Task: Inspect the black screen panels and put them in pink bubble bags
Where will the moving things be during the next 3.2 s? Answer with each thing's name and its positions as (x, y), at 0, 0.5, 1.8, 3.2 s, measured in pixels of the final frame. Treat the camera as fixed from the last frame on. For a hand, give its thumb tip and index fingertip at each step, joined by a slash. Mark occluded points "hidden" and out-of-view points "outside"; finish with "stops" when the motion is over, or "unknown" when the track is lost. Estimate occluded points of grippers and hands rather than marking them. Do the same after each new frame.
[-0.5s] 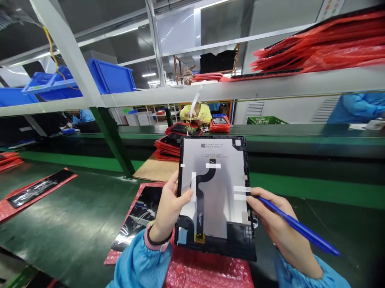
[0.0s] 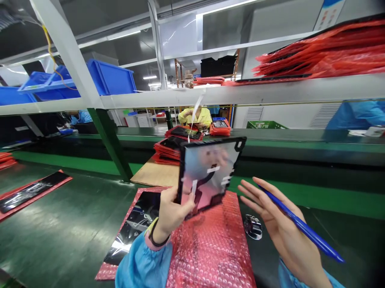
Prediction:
black screen panel with silver back: (209, 174) (228, 199) (211, 184) (197, 202)
blue plastic tweezers: (301, 225) (283, 220) (274, 232) hidden
left hand: (194, 193)/(197, 192) (219, 243)/(230, 231) (162, 174)/(164, 171) (155, 167)/(156, 168)
right hand: (260, 193)/(250, 178) (258, 208)/(242, 200) (243, 210)/(240, 187) unknown

